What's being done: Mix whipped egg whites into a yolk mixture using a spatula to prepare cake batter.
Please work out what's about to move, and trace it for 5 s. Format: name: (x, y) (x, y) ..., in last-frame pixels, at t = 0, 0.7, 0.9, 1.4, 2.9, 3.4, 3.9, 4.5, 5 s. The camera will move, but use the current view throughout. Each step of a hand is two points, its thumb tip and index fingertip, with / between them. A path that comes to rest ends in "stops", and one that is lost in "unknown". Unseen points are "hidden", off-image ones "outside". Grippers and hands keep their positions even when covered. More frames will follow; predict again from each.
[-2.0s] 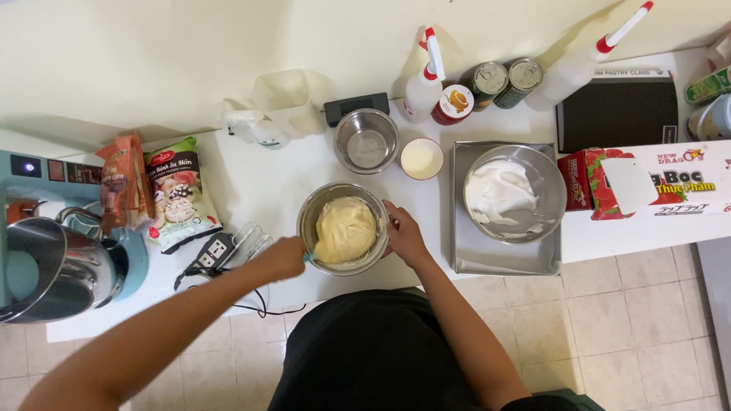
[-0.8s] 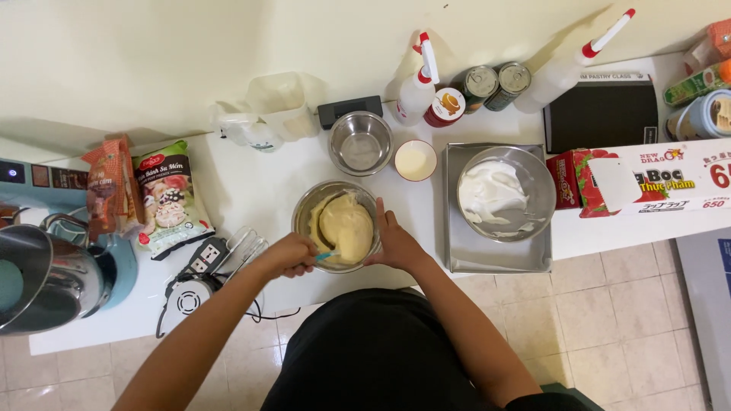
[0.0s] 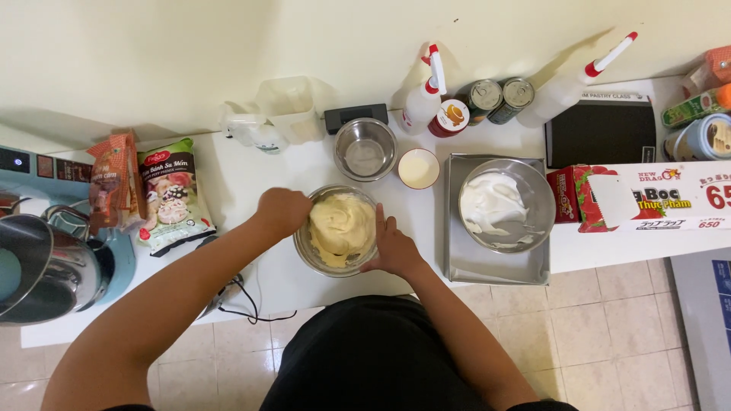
blue-handled spatula: (314, 208) (321, 227) (359, 224) (326, 266) (331, 226) (307, 243) (317, 219) (326, 212) (349, 226)
left hand: (297, 213)/(296, 217) (296, 233)/(299, 239) (342, 221)/(340, 227) (314, 271)/(319, 269) (314, 227)/(314, 234) (299, 239)/(292, 241) (289, 233)/(297, 231) (310, 205)/(307, 213) (347, 237)/(349, 236)
right hand: (360, 271)/(381, 207) (359, 272)/(381, 206) (361, 271)/(379, 205) (360, 272)/(380, 206) (359, 271)/(379, 205) (359, 271)/(379, 205) (375, 260)/(386, 203) (390, 232)/(392, 205) (385, 237)/(387, 213)

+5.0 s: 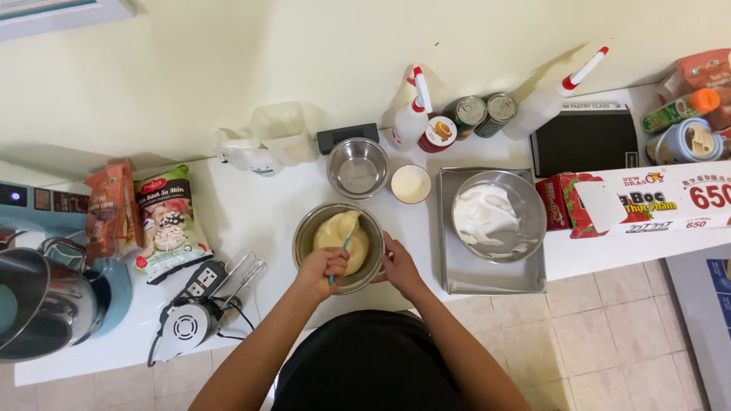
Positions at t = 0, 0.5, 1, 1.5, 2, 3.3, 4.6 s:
blue-handled spatula: (345, 243) (326, 254) (309, 264) (316, 243) (320, 278) (344, 271) (336, 247)
left hand: (344, 255)/(345, 254) (341, 247)/(341, 254) (304, 268)/(300, 268) (291, 263)/(298, 260) (308, 283)/(314, 282) (334, 276)/(339, 276) (320, 247)/(317, 254)
right hand: (380, 253)/(382, 229) (386, 245)/(384, 221) (388, 250)/(391, 227) (364, 275)/(385, 223) (355, 288)/(379, 224) (358, 289)/(378, 222) (379, 248)/(382, 223)

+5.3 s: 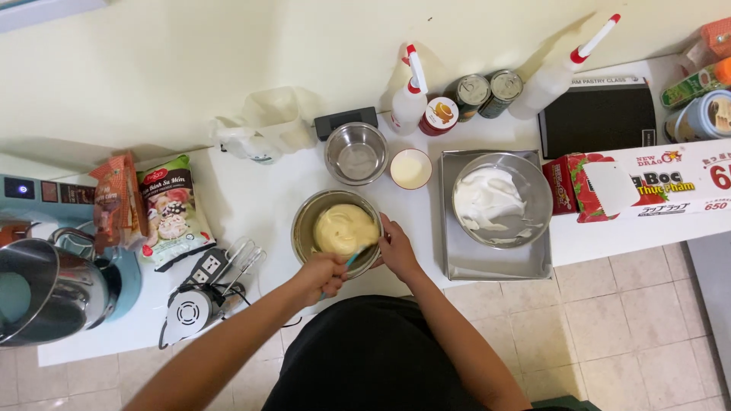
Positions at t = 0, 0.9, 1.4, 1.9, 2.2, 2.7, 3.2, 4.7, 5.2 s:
blue-handled spatula: (353, 257) (315, 231) (324, 237) (331, 243) (316, 215) (332, 248) hidden (338, 253) (314, 236)
left hand: (344, 268)/(345, 260) (297, 252)/(305, 236) (325, 195)/(323, 208) (321, 255)/(324, 248) (294, 223)/(299, 229) (324, 262)/(324, 253) (338, 225)/(338, 232) (330, 267)/(332, 256) (291, 272)/(300, 244)
right hand: (382, 238)/(382, 211) (378, 237)/(381, 213) (379, 233)/(378, 210) (379, 235)/(381, 211) (357, 269)/(372, 207) (354, 271)/(374, 208) (372, 228)/(373, 208) (374, 236)/(377, 212) (394, 234)/(401, 222)

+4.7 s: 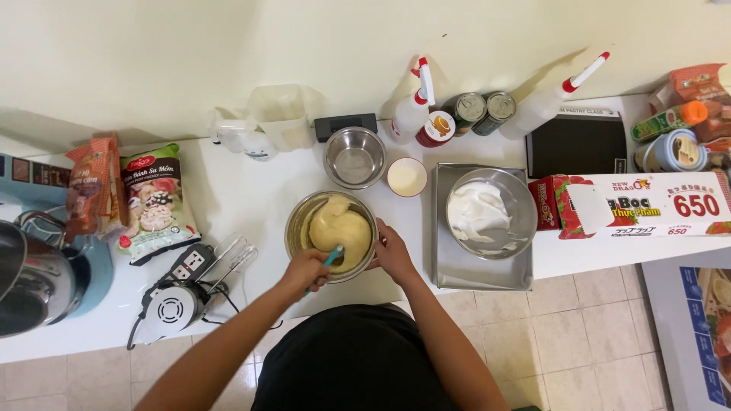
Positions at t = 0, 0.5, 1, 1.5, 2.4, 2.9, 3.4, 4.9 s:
blue-handled spatula: (333, 256) (320, 236) (321, 241) (308, 240) (336, 219) (339, 205) (331, 180) (293, 215)
steel egg-white bowl: (491, 213) (491, 213) (491, 213) (490, 211) (409, 198) (355, 207) (352, 201) (337, 192)
left hand: (325, 269)/(327, 258) (293, 272)/(305, 244) (294, 279)/(309, 250) (293, 271)/(297, 250) (286, 260)/(313, 226) (316, 209)/(314, 223) (288, 210)/(308, 197) (265, 243)/(276, 223)
right hand: (376, 241)/(379, 218) (394, 241)/(400, 229) (470, 259)/(468, 260) (493, 254)/(493, 254) (446, 235)/(457, 240) (409, 233)/(416, 238) (406, 228)/(411, 237) (392, 224)/(393, 233)

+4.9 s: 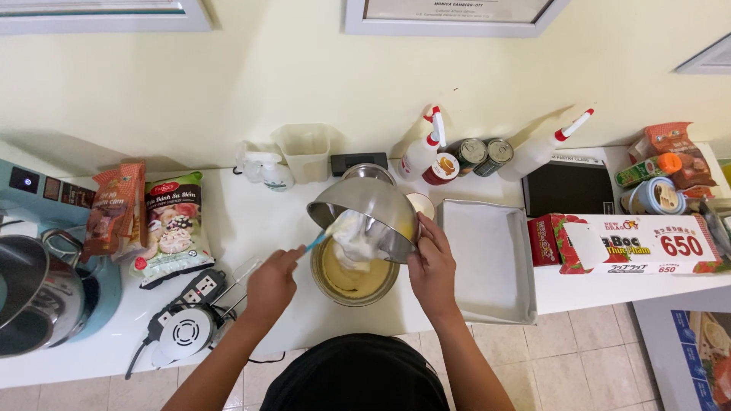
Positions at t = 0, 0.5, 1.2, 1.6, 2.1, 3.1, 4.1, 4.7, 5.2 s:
blue-handled spatula: (318, 241) (343, 247) (330, 258) (321, 272) (340, 258) (336, 269) (329, 190) (366, 210) (364, 228)
steel egg-white bowl: (364, 219) (356, 224) (371, 222) (380, 212) (354, 215) (400, 189) (368, 213) stops
left hand: (290, 267)/(302, 248) (324, 253)/(330, 258) (308, 274)/(319, 261) (295, 292)/(308, 277) (314, 271)/(321, 273) (302, 311)/(317, 282) (300, 203)/(305, 197) (341, 223)/(345, 228) (340, 222)/(343, 230)
right hand: (416, 250)/(418, 258) (408, 251)/(410, 261) (423, 251)/(428, 266) (432, 243)/(432, 257) (396, 245)/(398, 256) (429, 230)/(434, 220) (421, 234)/(427, 240) (420, 244)/(429, 252) (420, 244)/(432, 251)

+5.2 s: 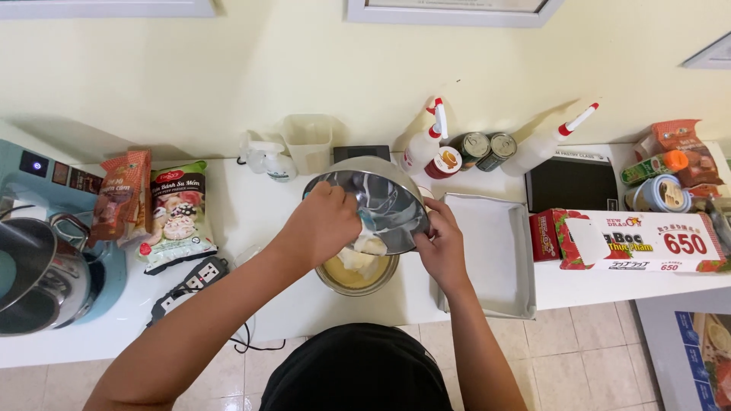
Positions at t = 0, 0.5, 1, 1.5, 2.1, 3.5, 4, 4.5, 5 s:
blue-handled spatula: (363, 217) (365, 201) (322, 218) (330, 266) (328, 238) (372, 211) (379, 168) (367, 204) (380, 213)
steel egg-white bowl: (368, 205) (358, 206) (362, 199) (372, 179) (355, 204) (365, 204) (374, 205) (367, 204) (363, 199)
left hand: (340, 210)/(342, 218) (339, 203)/(343, 211) (288, 246)/(303, 226) (302, 278)/(311, 271) (305, 243)/(309, 248) (352, 212)/(352, 223) (358, 172)/(348, 185) (353, 202)/(346, 217) (358, 202)/(356, 210)
right hand: (419, 235)/(430, 242) (415, 234)/(424, 243) (420, 229)/(429, 238) (421, 222)/(428, 233) (401, 232)/(403, 244) (419, 232)/(431, 188) (425, 235)/(440, 194) (420, 233)/(431, 191) (418, 231)/(432, 191)

